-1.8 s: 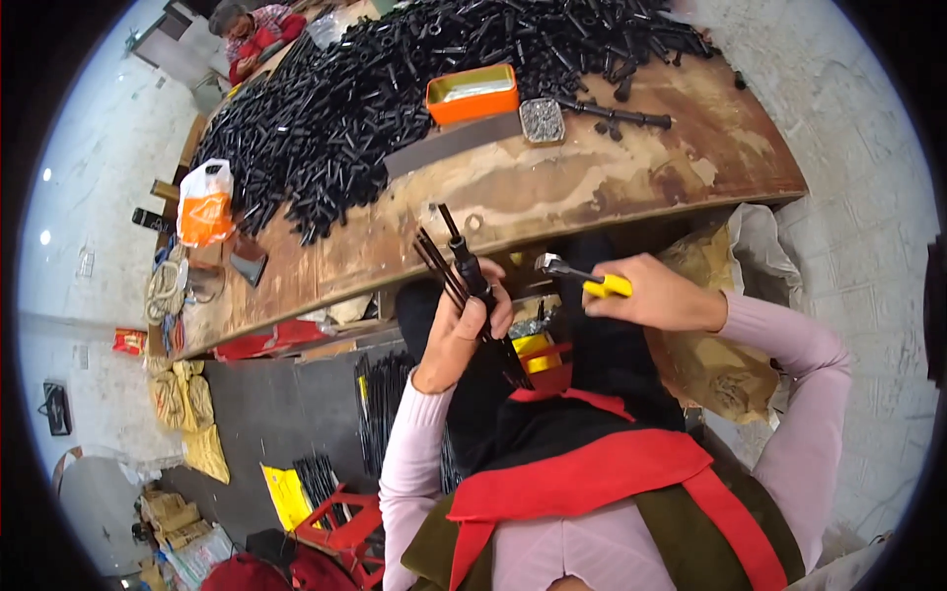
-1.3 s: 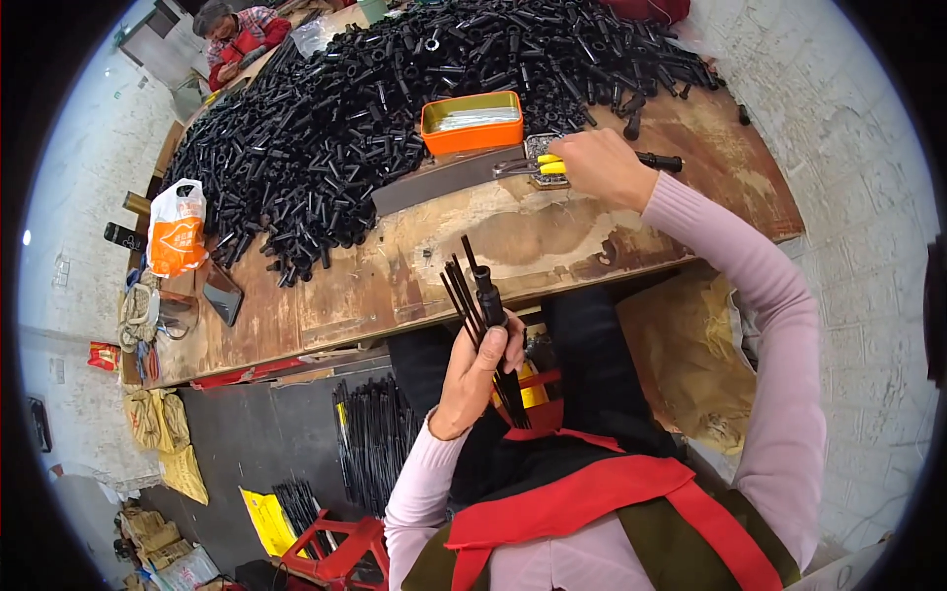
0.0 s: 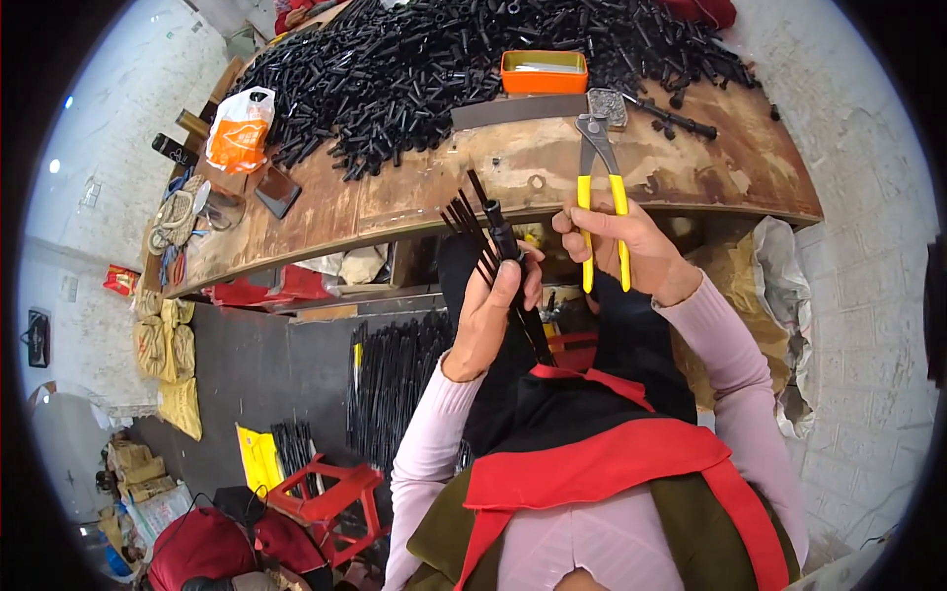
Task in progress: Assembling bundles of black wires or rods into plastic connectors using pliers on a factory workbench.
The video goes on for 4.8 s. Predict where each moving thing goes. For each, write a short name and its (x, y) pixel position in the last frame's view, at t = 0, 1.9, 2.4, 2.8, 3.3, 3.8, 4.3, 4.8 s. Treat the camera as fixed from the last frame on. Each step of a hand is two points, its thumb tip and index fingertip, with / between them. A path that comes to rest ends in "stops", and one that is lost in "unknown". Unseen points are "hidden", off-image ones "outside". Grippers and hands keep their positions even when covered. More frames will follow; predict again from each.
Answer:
yellow-handled pliers: (601, 189) (600, 270) (628, 268) (622, 289) (625, 302) (626, 263) (620, 164) (620, 164)
black umbrella rib bundle with shaft: (505, 266) (527, 273) (520, 271) (542, 275) (540, 285) (542, 262) (388, 281) (661, 255)
left hand: (510, 263)/(536, 256) (526, 268)/(571, 245) (506, 259)/(560, 236) (528, 261)/(573, 265) (525, 276)/(572, 274) (531, 244)/(574, 252) (276, 258)/(312, 242) (490, 270)/(519, 271)
right hand: (577, 206)/(564, 208) (576, 273)/(571, 258) (623, 286)/(630, 287) (631, 299)/(602, 278) (625, 318)/(633, 334) (627, 279)/(622, 263) (566, 360)/(558, 348) (754, 255)/(764, 220)

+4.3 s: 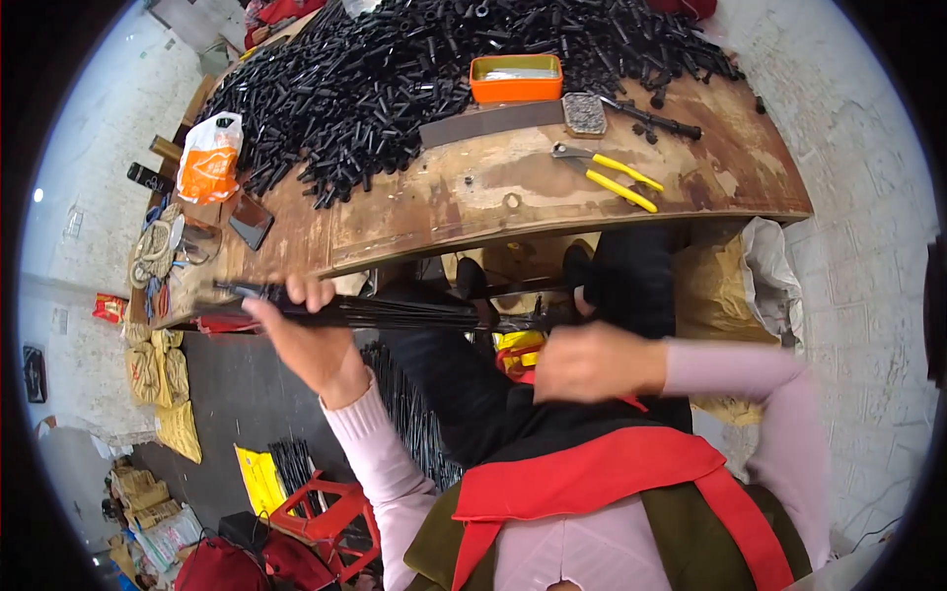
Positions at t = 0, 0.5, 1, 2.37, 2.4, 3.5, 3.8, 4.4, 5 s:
black umbrella rib bundle with shaft: (370, 312) (652, 269) (574, 318) (606, 301) (601, 295) (623, 301) (616, 315) stops
left hand: (254, 296)/(289, 277) (476, 283)/(506, 284) (572, 296)/(567, 270) (591, 315)/(588, 301) (588, 302)/(585, 288) (647, 311)/(659, 276) (643, 313)/(652, 278) (645, 306)/(648, 279) (643, 299)/(648, 274)
right hand: (555, 381)/(547, 369) (751, 279)/(763, 241) (586, 309)/(586, 289) (627, 288)/(622, 258) (631, 250)/(624, 222) (666, 246)/(646, 243) (676, 260)/(658, 246) (679, 267)/(671, 257) (677, 267)/(670, 255)

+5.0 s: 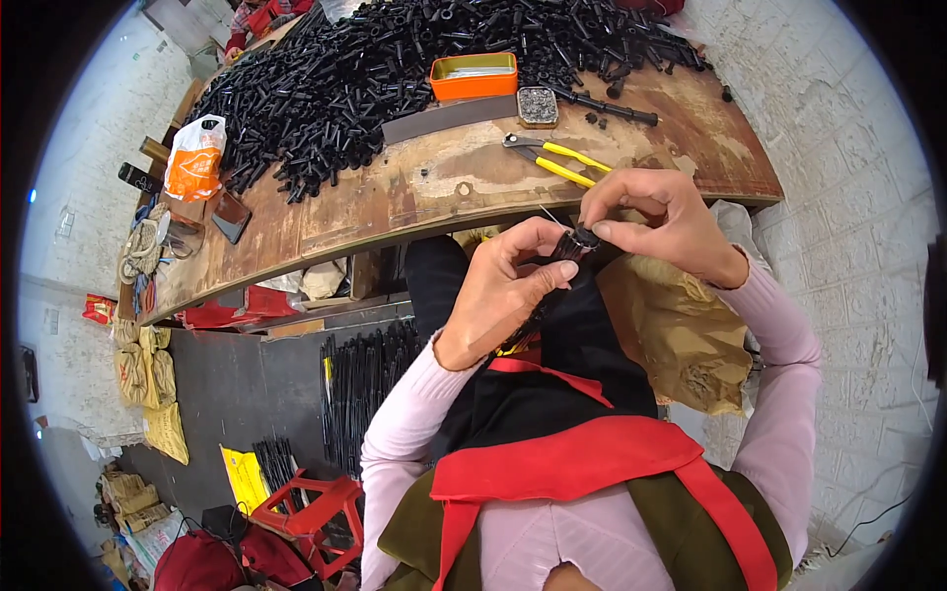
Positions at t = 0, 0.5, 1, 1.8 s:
black umbrella rib bundle with shaft: (545, 291) (556, 269) (563, 263) (574, 249)
left hand: (574, 271)/(578, 246) (581, 272)/(576, 247) (581, 260)/(577, 246) (565, 246)/(561, 232)
right hand: (605, 235)/(597, 224) (594, 263)/(601, 231) (600, 263)/(607, 229) (593, 253)/(596, 209)

